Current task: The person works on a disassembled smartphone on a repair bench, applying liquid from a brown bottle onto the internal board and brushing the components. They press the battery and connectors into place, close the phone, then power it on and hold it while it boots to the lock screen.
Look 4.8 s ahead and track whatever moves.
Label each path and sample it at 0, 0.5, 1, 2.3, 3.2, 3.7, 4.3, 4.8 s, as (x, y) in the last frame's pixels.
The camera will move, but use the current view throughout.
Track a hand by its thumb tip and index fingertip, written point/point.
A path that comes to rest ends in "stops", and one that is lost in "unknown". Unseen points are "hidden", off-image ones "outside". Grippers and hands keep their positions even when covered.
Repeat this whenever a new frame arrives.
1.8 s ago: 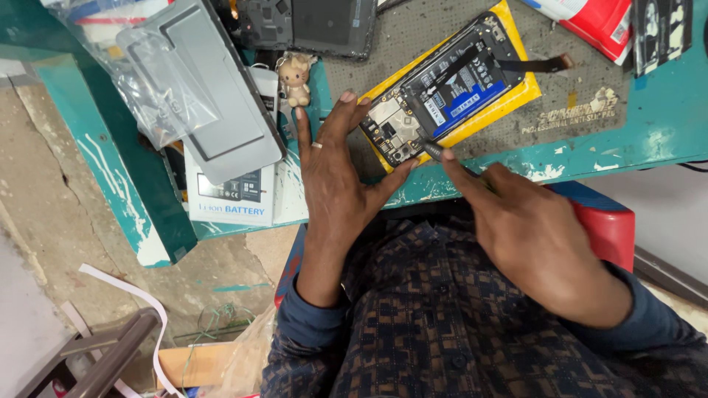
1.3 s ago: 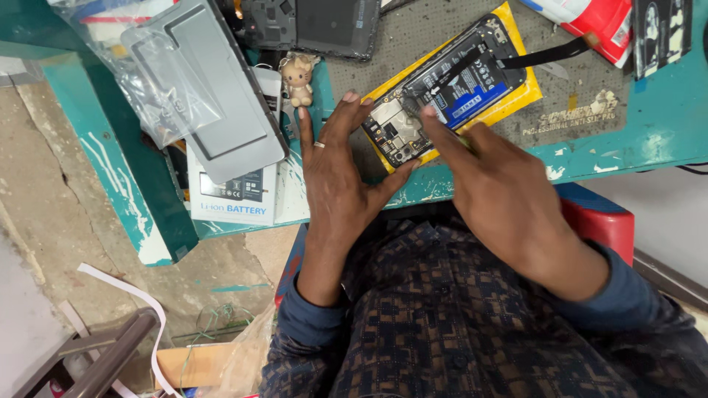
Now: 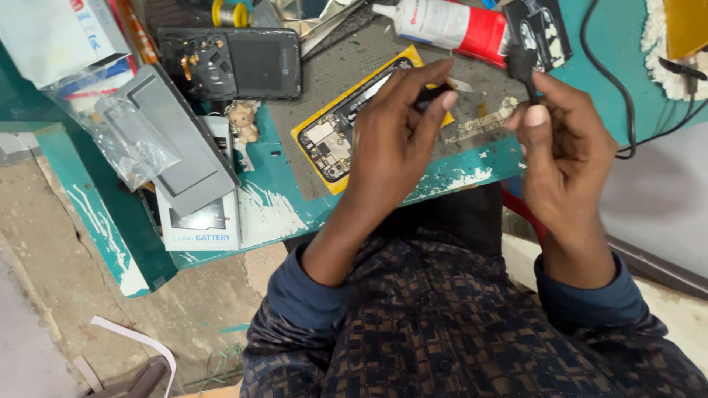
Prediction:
green and black toothbrush: (535, 99) (491, 114) (508, 114) (477, 124) (531, 134) (497, 102) (459, 88) (439, 84)
black flex ribbon cable: (431, 94) (417, 100) (402, 105) (394, 107) (346, 114) (393, 113) (394, 121) (389, 124)
left hand: (449, 98)/(445, 65) (437, 92)/(445, 86) (427, 92)/(433, 89) (419, 97)/(423, 97) (341, 137)/(340, 95) (393, 97)/(398, 79) (417, 81)/(418, 74) (414, 75)/(418, 71)
right hand: (532, 110)/(535, 79) (502, 132)/(477, 95) (502, 134)/(476, 96) (484, 142)/(459, 105) (521, 136)/(514, 106) (497, 112)/(494, 76) (464, 102)/(454, 67) (453, 106)/(438, 67)

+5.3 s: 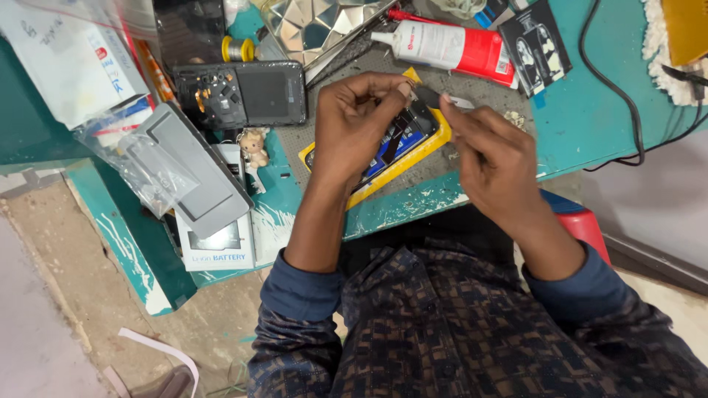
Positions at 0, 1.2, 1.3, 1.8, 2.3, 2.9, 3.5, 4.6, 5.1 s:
opened black smartphone: (389, 138) (389, 138) (389, 138) (389, 138) (374, 137) (387, 138) (393, 136) (397, 135) (392, 131)
green and black toothbrush: (445, 112) (423, 102) (433, 116) (491, 102) (468, 149) (455, 128) stops
black flex ribbon cable: (396, 137) (394, 140) (395, 139) (397, 135) (409, 125) (394, 119) (371, 127) stops
yellow padded packet: (398, 161) (398, 161) (398, 161) (398, 161) (398, 161) (370, 146) (378, 145) stops
left hand: (407, 92)/(410, 84) (403, 99)/(405, 93) (400, 98)/(403, 91) (392, 90)/(394, 81) (348, 189)/(326, 183) (377, 196)/(352, 180) (385, 196)/(360, 179) (390, 196)/(366, 180) (386, 189)/(361, 173)
right hand: (459, 129)/(441, 92) (439, 123)/(423, 89) (441, 127)/(425, 92) (495, 127)/(478, 86) (441, 138)/(443, 128) (432, 171)/(398, 162) (442, 173)/(399, 163) (440, 177)/(405, 158) (437, 163)/(411, 153)

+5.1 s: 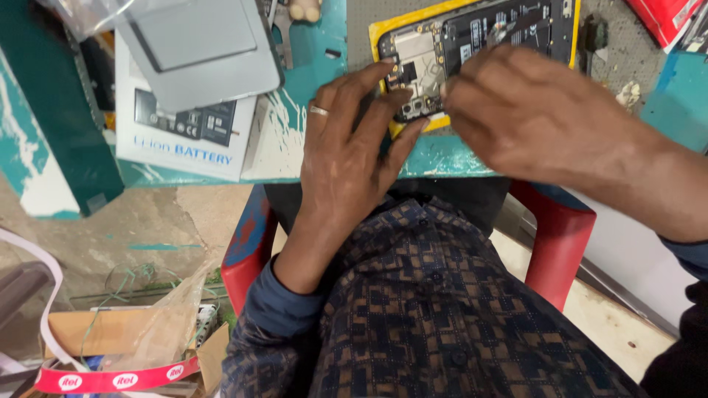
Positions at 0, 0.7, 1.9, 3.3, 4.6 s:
opened black smartphone: (473, 50) (439, 56) (464, 55) (466, 53) (467, 48)
black flex ribbon cable: (520, 24) (520, 24) (520, 24) (520, 24) (510, 13)
left hand: (419, 125)/(401, 93) (431, 145)/(399, 90) (404, 132)/(371, 83) (407, 126)/(372, 79) (410, 127)/(375, 80)
right hand: (489, 114)/(466, 90) (525, 151)/(511, 136) (458, 121)/(440, 83) (452, 114)/(447, 72) (467, 101)/(481, 49)

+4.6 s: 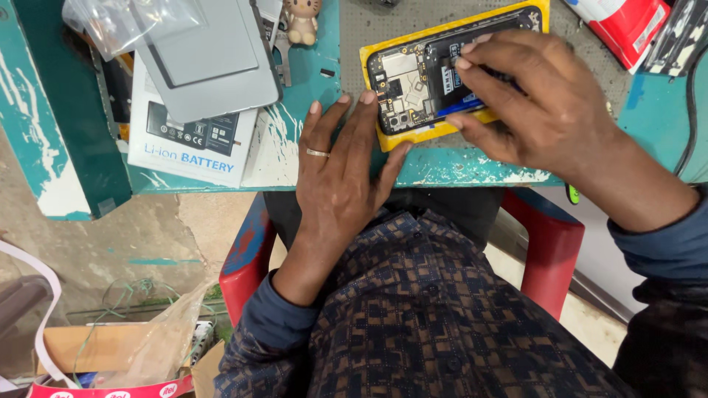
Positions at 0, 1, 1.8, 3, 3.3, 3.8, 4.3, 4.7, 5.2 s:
opened black smartphone: (454, 71) (458, 74) (453, 74) (426, 75) (432, 76) (444, 78) (421, 86) (425, 82) (433, 79)
black flex ribbon cable: (487, 40) (472, 46) (465, 49) stops
left hand: (403, 143)/(369, 99) (411, 147)/(378, 106) (415, 135)/(399, 77) (374, 119)/(378, 78) (400, 132)/(383, 86) (414, 134)/(358, 80) (418, 133)/(359, 90) (416, 130)/(360, 86) (418, 132)/(360, 83)
right hand: (456, 119)/(465, 71) (433, 147)/(436, 74) (470, 110)/(473, 56) (431, 175)/(459, 127) (433, 157)/(452, 109) (433, 130)/(427, 62) (450, 119)/(458, 68) (461, 98)/(461, 72) (447, 126)/(439, 52)

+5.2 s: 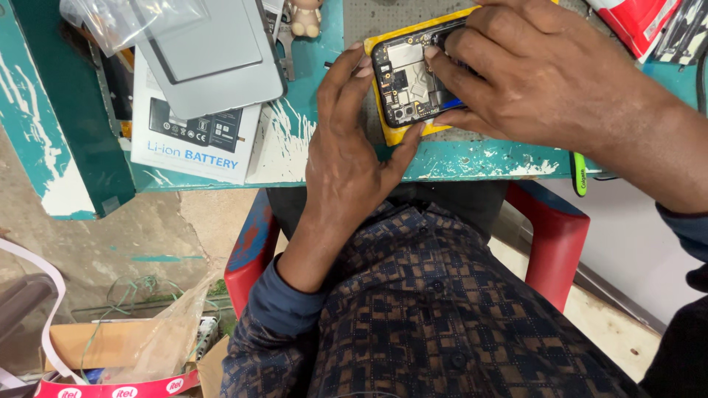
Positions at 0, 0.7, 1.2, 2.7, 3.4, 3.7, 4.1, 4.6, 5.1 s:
opened black smartphone: (437, 71) (434, 68) (444, 64) (420, 69) (445, 60) (428, 60) (423, 89) (440, 66) (455, 55)
left hand: (422, 125)/(363, 76) (418, 120)/(371, 71) (399, 129)/(407, 89) (414, 120)/(388, 125) (399, 120)/(366, 71) (394, 119)/(348, 59) (389, 138)/outside (442, 34)/(399, 12) (494, 3)/outside
right hand: (451, 119)/(443, 43) (463, 102)/(451, 66) (457, 163)/(472, 114) (430, 94)/(448, 57) (465, 107)/(472, 22) (452, 105)/(455, 15) (446, 135)/(451, 39) (469, 87)/(422, 69) (498, 61)/(431, 35)

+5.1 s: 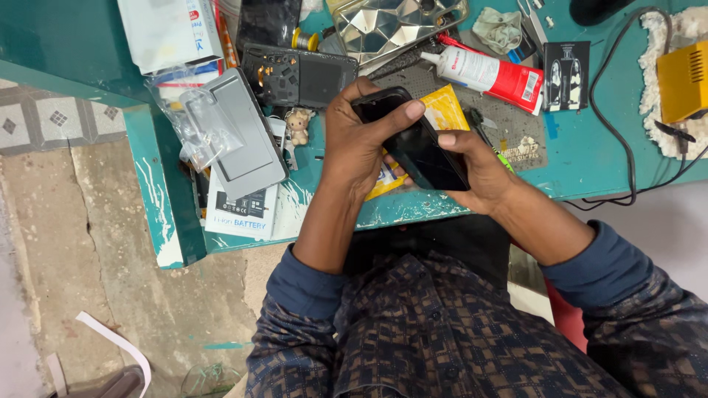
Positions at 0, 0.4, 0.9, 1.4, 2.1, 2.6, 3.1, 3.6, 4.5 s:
left hand: (418, 107)/(388, 107) (438, 96)/(412, 90) (444, 103)/(421, 96) (442, 102)/(423, 86) (450, 100)/(430, 88) stops
right hand: (442, 137)/(401, 130) (450, 134)/(393, 132) (450, 140)/(395, 140) (457, 135)/(400, 137) (464, 133)/(401, 138) stops

